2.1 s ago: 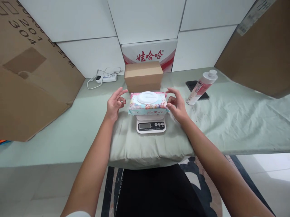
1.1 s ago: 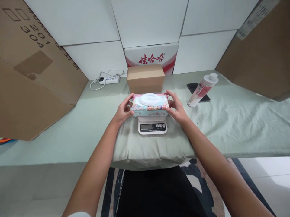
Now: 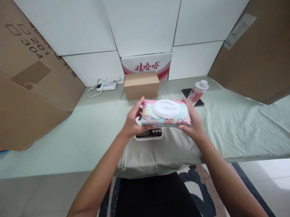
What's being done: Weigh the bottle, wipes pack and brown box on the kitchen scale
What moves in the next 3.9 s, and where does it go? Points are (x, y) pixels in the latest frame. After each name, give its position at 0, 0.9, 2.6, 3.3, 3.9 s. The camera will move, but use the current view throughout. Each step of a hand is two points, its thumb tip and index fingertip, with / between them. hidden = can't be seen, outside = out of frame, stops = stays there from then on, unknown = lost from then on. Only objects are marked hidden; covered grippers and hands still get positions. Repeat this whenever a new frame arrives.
pink and blue wipes pack: (165, 113) (216, 125) stops
small brown cardboard box: (141, 85) (141, 85) (148, 102) stops
left hand: (155, 127)/(145, 97) (188, 121)/(178, 97) (125, 123)/(121, 111) (113, 119)/(109, 108) (120, 120)/(119, 110)
right hand: (176, 128)/(181, 98) (242, 130)/(246, 112) unknown

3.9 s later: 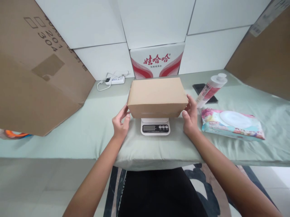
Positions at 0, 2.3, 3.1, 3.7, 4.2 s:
small brown cardboard box: (157, 97) (148, 83) stops
white bottle with pink label: (210, 91) hidden (157, 94) stops
left hand: (129, 114)/(127, 104) (132, 90)/(131, 86) stops

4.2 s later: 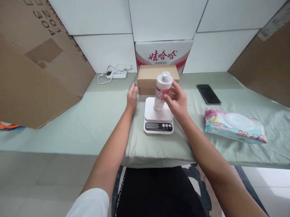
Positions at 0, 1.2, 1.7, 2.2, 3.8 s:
pink and blue wipes pack: (235, 126) (235, 126) (235, 126) (235, 126) (191, 106)
white bottle with pink label: (162, 91) (226, 96) stops
right hand: (160, 94)/(167, 80) (215, 99)/(225, 94) (180, 86)/(186, 80) (167, 81)/(170, 77) (203, 100)/(201, 98)

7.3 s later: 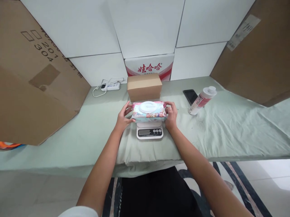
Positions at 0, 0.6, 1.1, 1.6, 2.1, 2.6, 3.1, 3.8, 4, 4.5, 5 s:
pink and blue wipes pack: (149, 111) (148, 111) (148, 111) (148, 111) (149, 111) (215, 129) stops
small brown cardboard box: (145, 87) (145, 87) (145, 87) (145, 87) (145, 87) (145, 87) (145, 87) (144, 87) (145, 87) (151, 101) (150, 105)
left hand: (134, 122)/(129, 101) (134, 122)/(130, 101) (135, 123)/(131, 101) (136, 122)/(131, 101) (136, 121)/(130, 99) (205, 145)/(195, 112) (164, 115)/(157, 99) (130, 97)/(130, 90) (127, 97)/(126, 90) (124, 123)/(125, 113) (124, 123)/(125, 114)

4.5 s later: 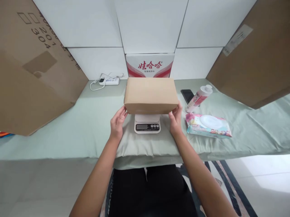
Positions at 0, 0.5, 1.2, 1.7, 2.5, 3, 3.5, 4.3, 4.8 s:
small brown cardboard box: (151, 95) (149, 100) (148, 99) (149, 99) (149, 100) (149, 98) (146, 78) (145, 84) (144, 83)
left hand: (122, 116)/(124, 106) (122, 115)/(124, 108) (120, 114)/(121, 105) (121, 114)/(123, 105) (124, 115)/(125, 106) (125, 114)/(126, 104) (125, 87)/(127, 84) (125, 89)/(128, 89) (128, 91)/(130, 89)
right hand: (169, 113)/(174, 99) (168, 113)/(171, 101) (171, 111)/(174, 100) (170, 111)/(173, 100) (168, 112)/(171, 99) (167, 112)/(172, 98) (162, 85)/(165, 77) unknown

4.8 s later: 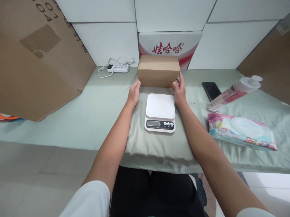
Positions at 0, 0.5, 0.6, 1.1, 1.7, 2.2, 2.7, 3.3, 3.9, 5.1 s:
white bottle with pink label: (233, 94) (233, 94) (233, 94) (231, 96) (176, 85) (168, 88) (168, 89) (168, 89) (168, 89) (219, 84)
left hand: (140, 80)/(141, 78) (135, 79)/(136, 78) (133, 79)/(136, 78) (132, 79)/(134, 77) (132, 80)/(133, 77) stops

